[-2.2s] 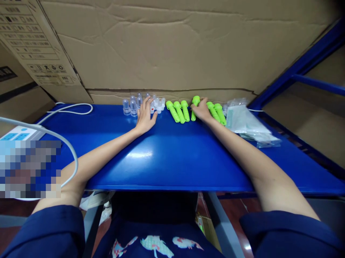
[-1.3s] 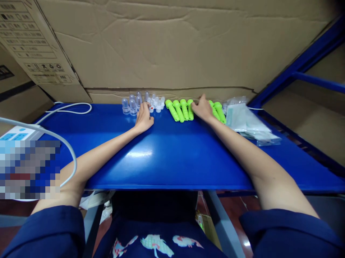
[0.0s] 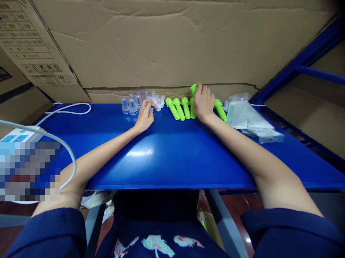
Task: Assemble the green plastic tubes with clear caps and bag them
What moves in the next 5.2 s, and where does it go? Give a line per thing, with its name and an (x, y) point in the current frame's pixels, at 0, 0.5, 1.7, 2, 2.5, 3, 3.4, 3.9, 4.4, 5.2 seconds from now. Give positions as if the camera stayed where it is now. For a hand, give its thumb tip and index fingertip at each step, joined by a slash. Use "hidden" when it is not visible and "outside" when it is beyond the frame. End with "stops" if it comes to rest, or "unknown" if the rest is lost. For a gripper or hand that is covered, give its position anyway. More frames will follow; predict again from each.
green plastic tube: (196, 92) (171, 106) (164, 114) (164, 114) (164, 114) (165, 113) (166, 114) (166, 115) (174, 123) (175, 124)
small yellow ring: hidden (155, 110) (155, 113) (155, 113) (156, 111) (158, 110) (159, 112) (160, 112) (160, 115) (161, 115)
left hand: (150, 113)/(157, 110) (156, 111)/(159, 108) (154, 112)/(152, 104) (153, 112)/(151, 104) (155, 111)/(150, 106) (158, 111)/(150, 103) (158, 114)/(153, 103) (160, 114)/(153, 104) (160, 115)/(155, 106) (161, 115)/(156, 107)
right hand: (197, 96)/(197, 86) (171, 109)/(166, 99) (165, 116)/(161, 108) (164, 116)/(160, 108) (165, 116)/(160, 109) (166, 116)/(161, 108) (167, 116)/(162, 107) (164, 118)/(160, 107) (164, 119)/(157, 109) (163, 119)/(157, 112)

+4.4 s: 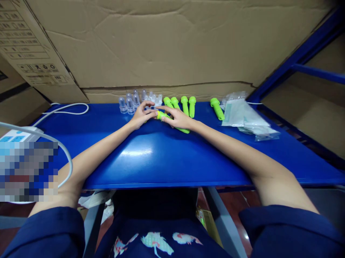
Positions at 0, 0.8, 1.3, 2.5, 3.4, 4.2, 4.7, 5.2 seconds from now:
green plastic tube: (172, 123) (173, 123) (173, 124) (168, 124) (156, 121) stops
left hand: (158, 114)/(153, 105) (159, 114)/(154, 106) (159, 114)/(156, 108) (163, 111)/(164, 110) (170, 119)/(163, 108) (168, 118)/(163, 108) (169, 118)/(161, 108) (168, 117)/(159, 107)
right hand: (161, 118)/(155, 109) (161, 118)/(155, 111) (160, 119)/(156, 113) (162, 107)/(164, 109) (159, 113)/(164, 108) (160, 112)/(168, 108) (160, 111)/(168, 108) (160, 110)/(166, 109)

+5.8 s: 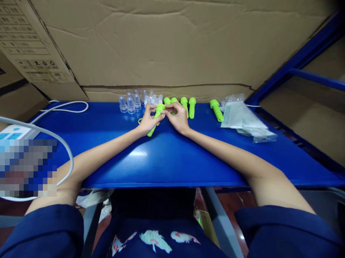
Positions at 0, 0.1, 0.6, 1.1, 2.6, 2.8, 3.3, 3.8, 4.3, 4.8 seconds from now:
green plastic tube: (155, 120) (155, 120) (155, 118) (155, 119) (154, 119) (152, 118) (155, 117) (162, 114) (164, 111) (163, 112)
left hand: (166, 115)/(156, 108) (165, 115)/(156, 108) (163, 115)/(156, 106) (163, 115)/(154, 109) (163, 113)/(155, 105) (159, 109)/(150, 103) (157, 103)/(152, 102) (158, 105)/(156, 102) (158, 110)/(158, 101) (156, 114)/(157, 102)
right hand: (161, 110)/(163, 108) (161, 111)/(163, 106) (161, 110)/(162, 105) (161, 110)/(163, 110) (161, 112)/(159, 106) (158, 117)/(154, 106) (161, 114)/(155, 102) (159, 119)/(158, 98) (161, 117)/(163, 96) (161, 119)/(161, 98)

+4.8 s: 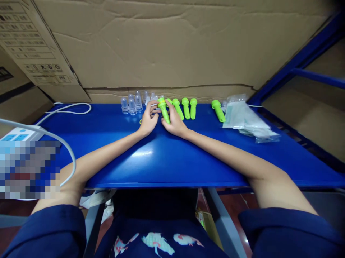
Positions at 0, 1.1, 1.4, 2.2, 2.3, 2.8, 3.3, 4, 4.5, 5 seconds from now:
left hand: (158, 115)/(159, 104) (160, 117)/(160, 106) (160, 116)/(159, 105) (163, 119)/(166, 103) (163, 119)/(166, 103) stops

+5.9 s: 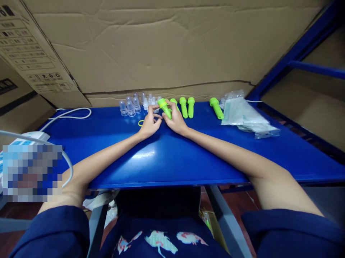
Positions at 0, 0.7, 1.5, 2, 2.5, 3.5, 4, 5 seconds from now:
green plastic tube: (167, 110) (166, 110) (170, 108) (198, 104) (196, 109) (200, 110) stops
green plastic tube: (217, 108) (217, 108) (217, 108) (217, 108) (217, 108) (212, 105) (179, 108) (165, 129)
small yellow ring: (142, 123) (142, 123) (142, 123) (142, 123) (142, 124) (147, 115) (150, 109) hidden
left hand: (161, 120)/(160, 107) (161, 120)/(163, 108) (160, 120)/(165, 109) (149, 115)/(150, 117) (145, 125)/(140, 124) (147, 117)/(147, 118) (149, 106)/(151, 110) (157, 114)/(156, 117)
right hand: (162, 114)/(162, 100) (161, 113)/(164, 99) (168, 109)/(171, 96) (199, 97)/(204, 90) (196, 103)/(200, 99) (210, 103)/(214, 105) (181, 96)/(183, 91) (158, 122)/(158, 114)

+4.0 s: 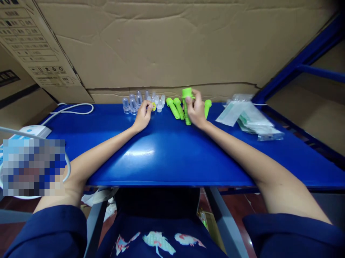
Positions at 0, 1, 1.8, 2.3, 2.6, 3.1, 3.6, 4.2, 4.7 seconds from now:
green plastic tube: (188, 106) (171, 128) (166, 126) (162, 123) (164, 124) (164, 123) stops
left hand: (153, 104)/(154, 108) (161, 112)/(159, 116) (162, 110)/(160, 111) (158, 107)/(158, 106) (161, 111)/(161, 108) (161, 111)/(162, 105) stops
right hand: (186, 95)/(188, 90) (161, 121)/(161, 112) (159, 121)/(159, 106) (155, 115)/(155, 104) (156, 115)/(160, 107) (158, 113)/(161, 105) (158, 113)/(164, 108) (158, 113)/(159, 106) (158, 112)/(163, 105)

